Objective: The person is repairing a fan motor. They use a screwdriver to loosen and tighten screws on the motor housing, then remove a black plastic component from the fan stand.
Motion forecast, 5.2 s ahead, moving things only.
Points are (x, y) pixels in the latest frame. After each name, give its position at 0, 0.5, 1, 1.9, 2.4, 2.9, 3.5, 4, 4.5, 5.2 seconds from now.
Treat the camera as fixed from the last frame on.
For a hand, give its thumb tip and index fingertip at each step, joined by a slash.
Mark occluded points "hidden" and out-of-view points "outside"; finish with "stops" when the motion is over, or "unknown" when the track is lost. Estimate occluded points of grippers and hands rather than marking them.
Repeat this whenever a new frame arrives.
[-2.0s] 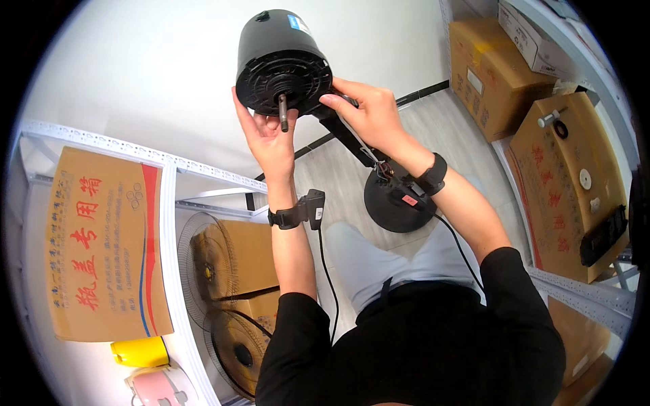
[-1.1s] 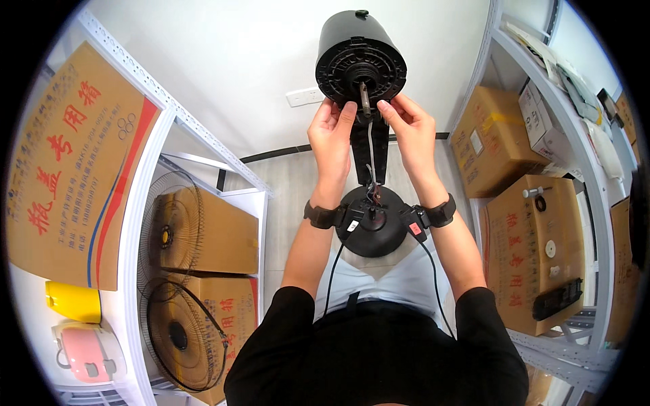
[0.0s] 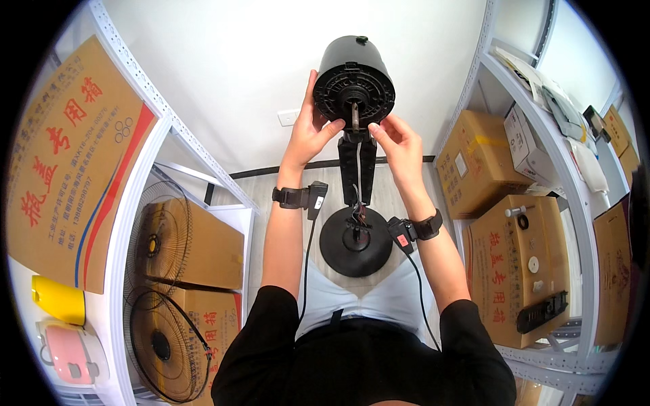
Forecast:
left hand: (346, 121)/(312, 71) (347, 124)/(314, 75) (348, 126)/(313, 78) (340, 111)/(309, 74) (350, 132)/(305, 79) (347, 132)/(312, 85) (344, 133)/(316, 89) (344, 131)/(315, 87) (342, 125)/(318, 88) (333, 104)/(315, 70)
right hand: (369, 127)/(379, 108) (371, 127)/(396, 83) (371, 130)/(396, 88) (377, 115)/(385, 81) (365, 137)/(385, 88) (361, 132)/(363, 136) (359, 132)/(368, 133) (359, 130)/(363, 130) (359, 128)/(380, 96) (373, 108)/(394, 73)

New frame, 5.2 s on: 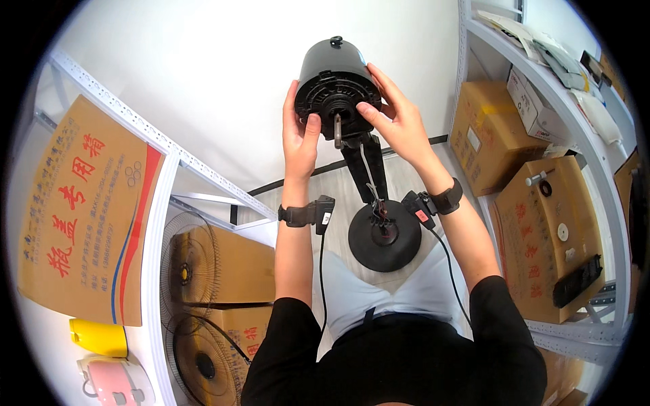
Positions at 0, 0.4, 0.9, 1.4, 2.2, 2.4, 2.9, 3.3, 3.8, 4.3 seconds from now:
black pedestal fan with motor housing: (336, 87) (333, 83) (337, 87) (342, 91) (351, 71) (373, 68) (395, 75) (405, 73) (414, 74) (407, 75)
left hand: (316, 112)/(293, 82) (310, 105)/(311, 89) (332, 126)/(330, 102) (336, 131)/(335, 114) (371, 96)/(338, 84) (394, 96)/(355, 81) (423, 104)/(379, 87) (417, 103)/(369, 84) (424, 98)/(385, 78) (414, 102)/(377, 82)
right hand: (356, 106)/(369, 64) (356, 97)/(367, 66) (352, 146)/(372, 99) (355, 153)/(370, 124) (366, 137)/(377, 127) (380, 137)/(390, 125) (391, 143)/(400, 131) (429, 147)/(433, 129) (526, 180)/(521, 186) (527, 176)/(521, 178)

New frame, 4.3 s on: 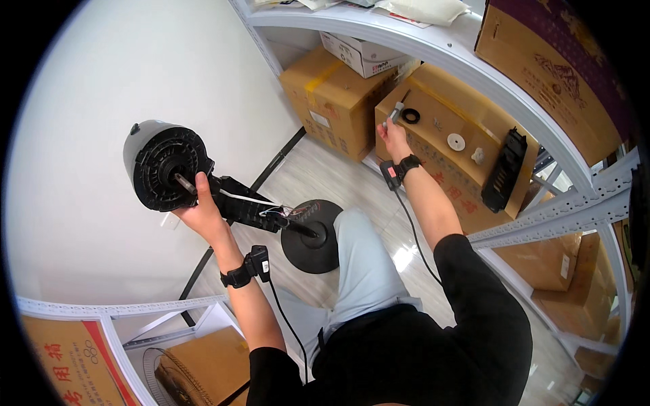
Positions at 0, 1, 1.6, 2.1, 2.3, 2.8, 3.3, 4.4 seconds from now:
gray and white screwdriver: (397, 111) (280, 260) (272, 268) (270, 268) (270, 266) (276, 256) (280, 213) (212, 194)
small silver screw: hidden (227, 239) (220, 253) (218, 253) (215, 251) (218, 218) (194, 148) (151, 154)
left hand: (200, 171)/(168, 174) (222, 242)/(224, 228) (207, 260)/(212, 246) (205, 258)/(213, 248) (203, 257)/(211, 246) (202, 234)/(210, 212) (192, 170)/(137, 176) (189, 171)/(142, 140)
right hand: (387, 116)/(383, 122) (329, 264)/(317, 253) (324, 267)/(312, 258) (328, 259)/(317, 263) (331, 254)/(320, 263) (320, 262)/(312, 234) (332, 225)/(328, 187) (305, 187)/(295, 146)

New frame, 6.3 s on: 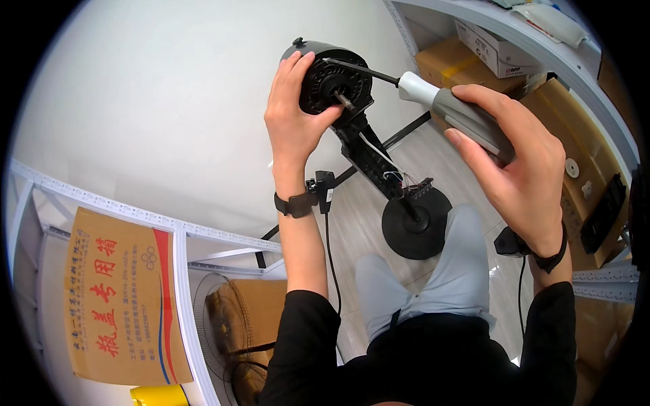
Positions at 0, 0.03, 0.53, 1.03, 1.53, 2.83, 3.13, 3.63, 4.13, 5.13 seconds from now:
gray and white screwdriver: (419, 91) (419, 92) (405, 100) (383, 94) (357, 97) (346, 100) (357, 87) (349, 92) (341, 99) (337, 103)
small silver screw: (326, 60) (326, 61) (324, 72) (317, 72) (311, 78) hidden hidden hidden hidden hidden
left hand: (334, 102)/(313, 56) (334, 102)/(313, 56) (334, 102)/(302, 56) (335, 100)/(300, 56) (338, 96)/(305, 52) (345, 87)/(311, 49) (346, 86)/(311, 48) (345, 86)/(308, 48) (343, 87)/(308, 47) (335, 93)/(300, 49)
right hand: (464, 136)/(466, 95) (464, 137)/(465, 96) (450, 142)/(448, 101) (431, 134)/(424, 96) (405, 137)/(389, 103) (379, 125)/(382, 87) (402, 106)/(392, 70) (392, 112)/(383, 76) (385, 122)/(378, 86) (380, 132)/(359, 95)

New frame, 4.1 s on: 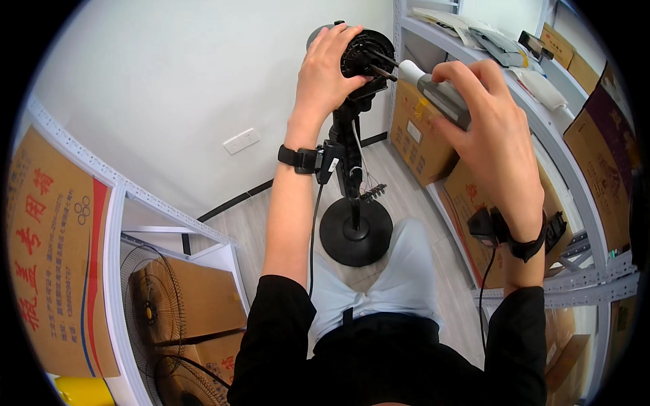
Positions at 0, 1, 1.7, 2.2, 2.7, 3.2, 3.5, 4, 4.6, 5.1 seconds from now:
black pedestal fan with motor housing: (359, 57) (353, 59) (354, 59) (360, 60) (362, 60) (363, 58) (361, 56) (360, 61) (339, 73) (332, 79)
gray and white screwdriver: (412, 73) (411, 74) (409, 77) (417, 75) (415, 68) (424, 70) (419, 70) (454, 82) (509, 176) (467, 135)
left hand: (365, 74)/(359, 29) (360, 76)/(353, 27) (364, 79)/(356, 30) (368, 77)/(360, 33) (374, 79)/(367, 34) (374, 79)/(368, 35) (369, 76)/(362, 32) (369, 80)/(363, 34) (358, 90)/(316, 48) (328, 136)/(293, 110)
right hand: (438, 103)/(449, 76) (431, 108)/(434, 76) (423, 105)/(436, 78) (432, 100)/(451, 78) (439, 105)/(451, 72) (450, 92)/(460, 73) (435, 92)/(448, 74) (465, 106)/(482, 90) (515, 185)/(515, 187) (469, 135)/(474, 139)

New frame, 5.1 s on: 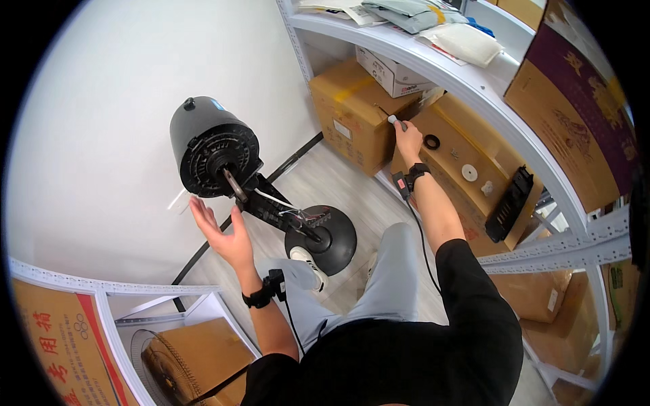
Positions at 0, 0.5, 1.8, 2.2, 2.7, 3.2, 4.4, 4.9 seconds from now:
gray and white screwdriver: (394, 121) (380, 121) (377, 163) (355, 212) (318, 234) (325, 236) (332, 229) (327, 224)
small silver screw: hidden hidden (317, 152) (286, 209) (248, 222) (256, 218) (254, 199) (262, 186)
left hand: (232, 208)/(191, 200) (237, 212)/(211, 207) (301, 193)/(293, 177) (284, 211)/(286, 197) (245, 220)/(246, 212) (250, 212)/(250, 204) (249, 200)/(250, 183) (253, 183)/(259, 170)
right hand: (395, 121)/(403, 121) (384, 122)/(391, 122) (398, 164)/(394, 160) (379, 218)/(375, 206) (345, 248)/(342, 227) (353, 253)/(349, 235) (355, 251)/(356, 237) (346, 254)/(350, 228)

